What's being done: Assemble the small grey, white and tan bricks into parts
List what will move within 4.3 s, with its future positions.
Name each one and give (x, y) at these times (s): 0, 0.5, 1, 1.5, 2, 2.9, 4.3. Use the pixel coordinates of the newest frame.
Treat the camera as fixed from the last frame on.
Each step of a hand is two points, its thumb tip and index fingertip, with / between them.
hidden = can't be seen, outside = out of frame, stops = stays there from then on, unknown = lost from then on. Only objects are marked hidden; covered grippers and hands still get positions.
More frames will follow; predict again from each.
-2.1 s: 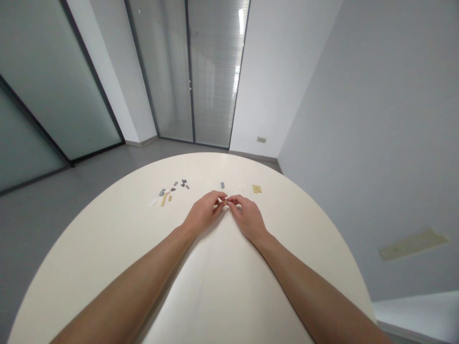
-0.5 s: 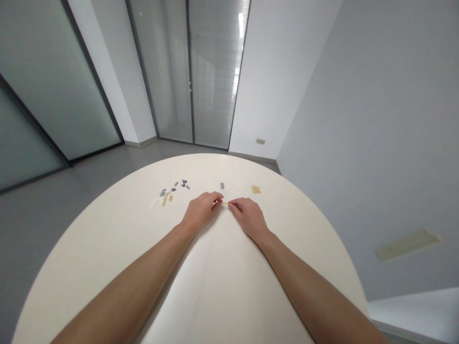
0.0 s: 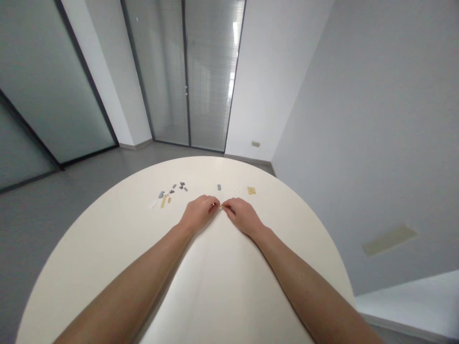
thin tan brick strip: (221, 206) (219, 206) (219, 204) (219, 205) (220, 209) (220, 208) (252, 189)
right hand: (225, 208)/(221, 207) (226, 208)/(222, 208) (226, 207)/(221, 206) (226, 207)/(221, 206) (224, 212)/(222, 212) (225, 210)/(222, 209) (255, 190)/(254, 190)

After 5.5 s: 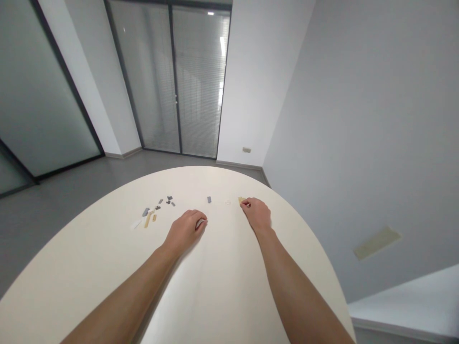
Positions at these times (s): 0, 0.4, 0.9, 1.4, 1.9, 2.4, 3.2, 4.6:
left hand: (204, 222)/(206, 222) (204, 221)/(206, 222) (204, 222)/(206, 222) (203, 222)/(206, 222) (204, 221)/(206, 222) (192, 215)/(195, 214) (199, 218)/(200, 209) (209, 222)/(214, 221)
right hand: (243, 204)/(242, 206) (244, 204)/(242, 205) (243, 204)/(241, 199) (242, 204)/(237, 202) (243, 206)/(240, 199) (239, 211)/(251, 204) (229, 220)/(228, 210) (217, 219)/(215, 220)

